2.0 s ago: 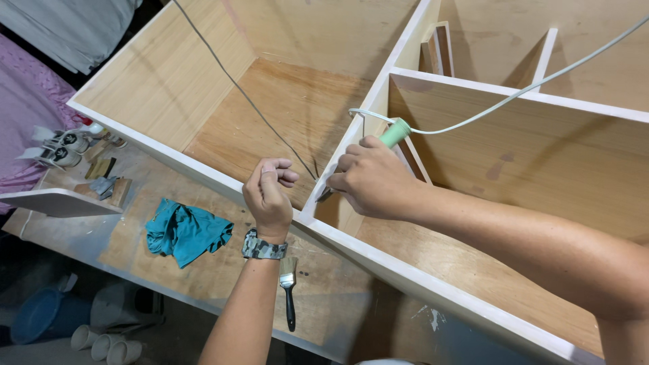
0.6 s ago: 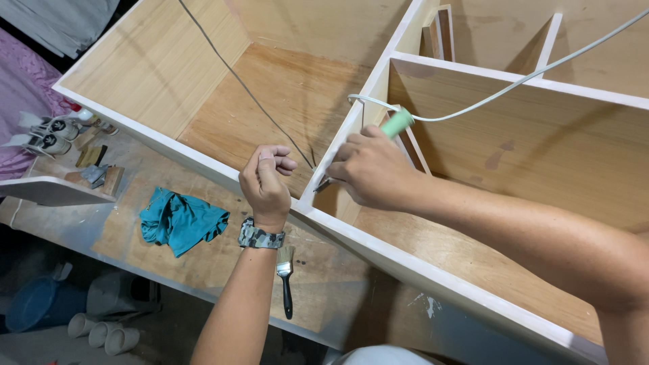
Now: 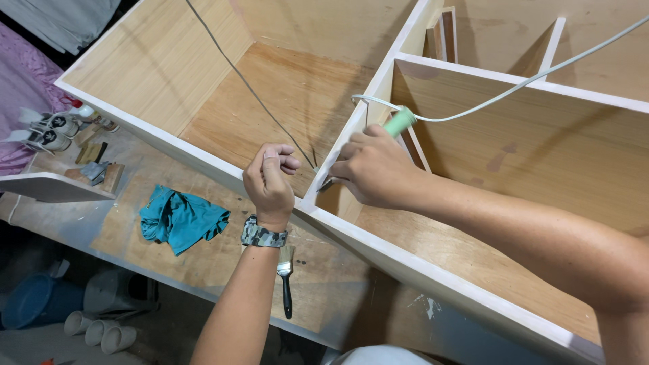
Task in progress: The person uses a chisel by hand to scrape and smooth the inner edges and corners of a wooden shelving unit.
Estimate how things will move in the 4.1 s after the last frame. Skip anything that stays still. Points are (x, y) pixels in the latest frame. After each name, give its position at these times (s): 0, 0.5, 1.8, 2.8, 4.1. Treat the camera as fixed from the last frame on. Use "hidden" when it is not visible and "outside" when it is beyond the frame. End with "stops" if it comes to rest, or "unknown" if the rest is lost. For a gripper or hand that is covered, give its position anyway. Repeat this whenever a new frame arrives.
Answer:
chisel with light green handle: (365, 152) (368, 163) (372, 167) (366, 158) (366, 163)

